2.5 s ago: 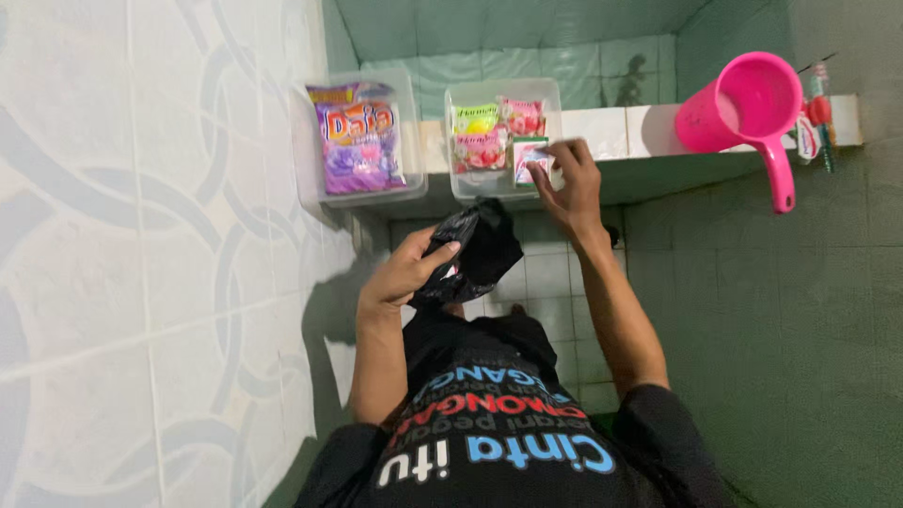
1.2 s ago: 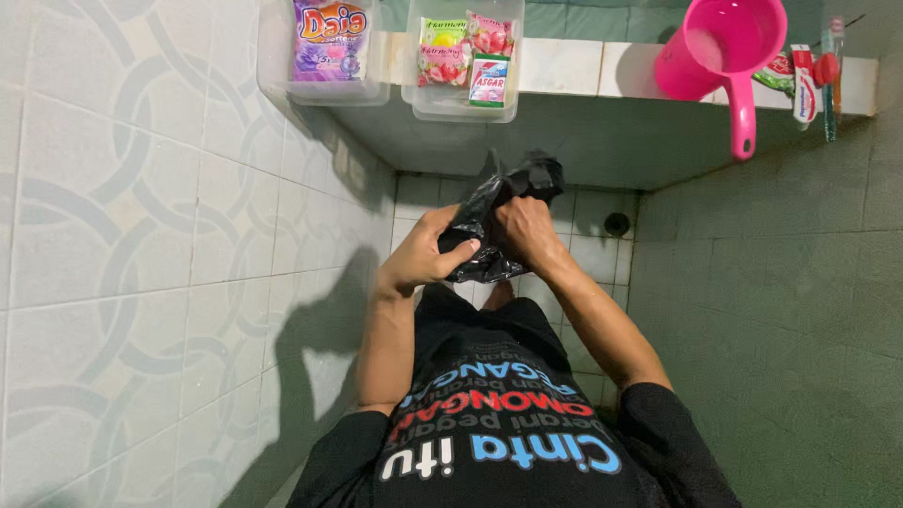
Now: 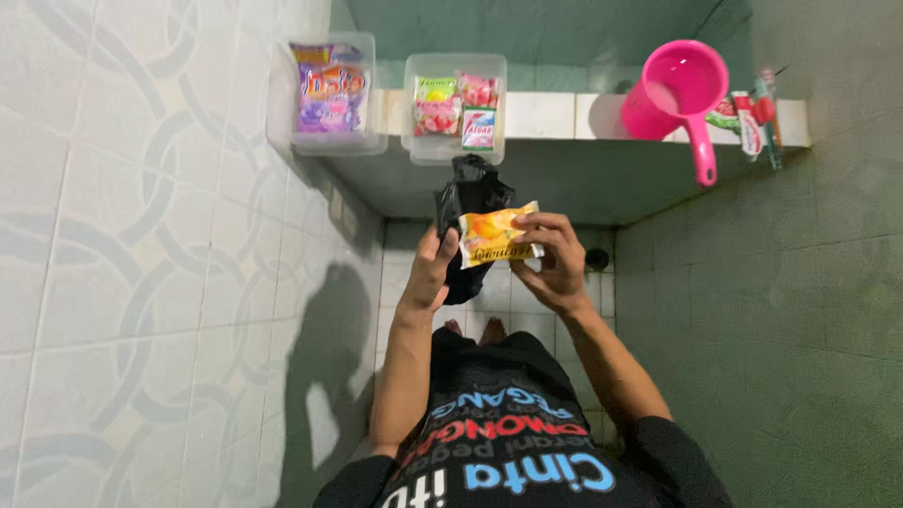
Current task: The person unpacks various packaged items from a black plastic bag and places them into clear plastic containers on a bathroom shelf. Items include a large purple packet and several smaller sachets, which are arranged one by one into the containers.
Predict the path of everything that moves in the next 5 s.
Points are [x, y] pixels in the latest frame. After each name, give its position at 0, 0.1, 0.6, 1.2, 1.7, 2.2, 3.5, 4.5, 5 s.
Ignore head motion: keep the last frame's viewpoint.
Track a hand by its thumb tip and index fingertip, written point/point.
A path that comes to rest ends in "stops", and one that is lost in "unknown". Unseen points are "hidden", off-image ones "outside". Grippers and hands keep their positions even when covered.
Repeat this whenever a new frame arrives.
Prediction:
black plastic bag: [470, 212] [471, 208] [459, 300] [464, 214] [458, 206] [422, 194] [439, 182] [477, 197] [495, 225]
yellow Harmony soap packet: [499, 236] [492, 231] [466, 233] [499, 175] [486, 119] [432, 127] stops
left hand: [453, 228]/[469, 204] [446, 233]/[462, 210] [438, 229]/[453, 251] [462, 206]/[465, 203] [427, 196]/[434, 196] [402, 175]/[410, 180] [417, 173]/[419, 180] [440, 195]/[447, 155] [461, 221]/[468, 184]
right hand: [504, 256]/[516, 236] [498, 257]/[507, 239] [483, 244]/[499, 220] [499, 191]/[504, 172] [496, 116]/[503, 106] [441, 122]/[442, 107] [506, 102]/[513, 98] [486, 262]/[496, 229] [487, 275]/[478, 253]

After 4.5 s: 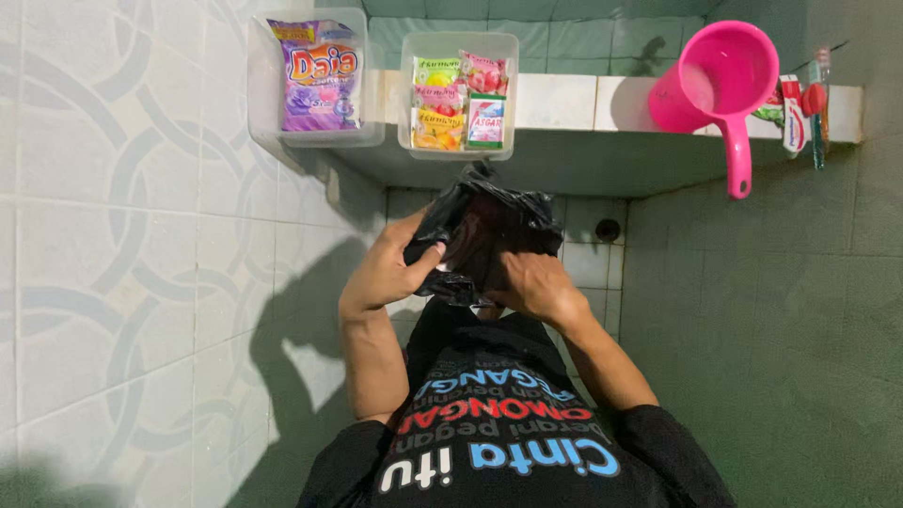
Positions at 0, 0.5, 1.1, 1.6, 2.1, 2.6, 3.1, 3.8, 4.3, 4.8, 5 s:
black plastic bag: [484, 236] [503, 264] [492, 276] [467, 284] [438, 303] [447, 289] [412, 290] [484, 342] [440, 313] [442, 266] [410, 245]
bunch of blue Molto sachets: hidden hidden hidden hidden hidden hidden [472, 267] [427, 290] [423, 277] [382, 242] [371, 221]
single blue Molto sachet: hidden hidden hidden hidden hidden hidden hidden hidden [435, 233] [405, 151] [373, 83]
left hand: [443, 247]/[452, 203] [466, 278]/[474, 238] [459, 303]/[465, 265] [416, 328]/[424, 289] [396, 333]/[396, 302] [402, 324]/[400, 290] [411, 295]/[404, 262] [428, 278]/[454, 268] [431, 280]/[438, 269] [387, 239]/[392, 230] [375, 219]/[382, 213]
right hand: [492, 295]/[504, 258] [493, 305]/[484, 280] [498, 297]/[486, 283] [464, 288]/[451, 272] [442, 313]/[430, 299] [441, 306]/[435, 299] [481, 270]/[476, 264] [437, 290]/[445, 261] [453, 237]/[466, 227] [417, 146]/[412, 125] [389, 78]/[380, 71]

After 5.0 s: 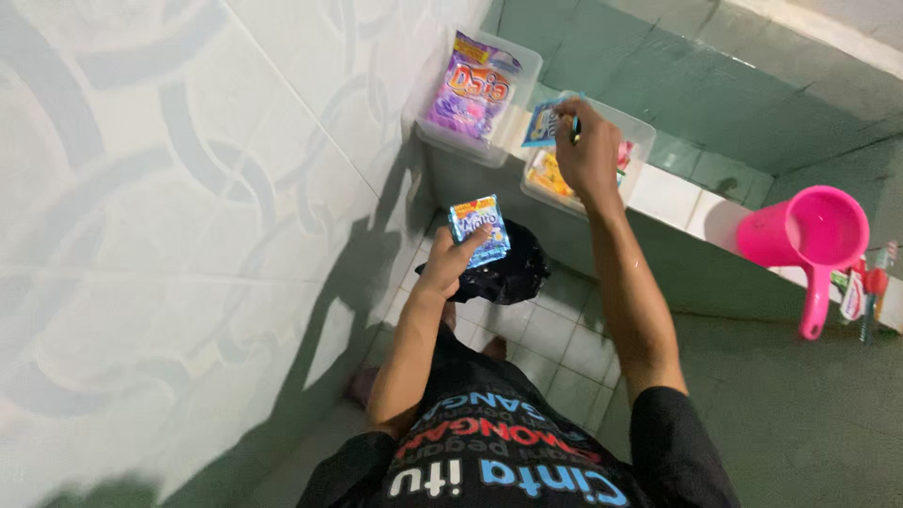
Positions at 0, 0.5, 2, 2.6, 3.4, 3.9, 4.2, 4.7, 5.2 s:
black plastic bag: [505, 267] [486, 224] [484, 216] [481, 214] [482, 212] [486, 214] [493, 206] [499, 213] [494, 208]
bunch of blue Molto sachets: [480, 231] [472, 195] [467, 184] [463, 184] [465, 180] [461, 180] [466, 179] [471, 183] [472, 172]
single blue Molto sachet: [552, 121] [522, 94] [511, 87] [512, 100] [510, 97] [511, 73] [511, 73] [511, 73] hidden
left hand: [487, 231]/[490, 228] [477, 188]/[476, 189] [468, 169]/[468, 178] [467, 166]/[470, 177] [470, 165]/[476, 174] [468, 163]/[473, 171] [469, 164]/[476, 175] [477, 168]/[483, 179] [476, 158]/[482, 169]
right hand: [564, 122]/[560, 114] [528, 74]/[532, 75] [528, 72]/[533, 39] [514, 108]/[520, 99] [518, 91]/[525, 89] [476, 115]/[476, 107] [491, 161]/[470, 146] [499, 151]/[471, 137] [481, 46]/[473, 49]

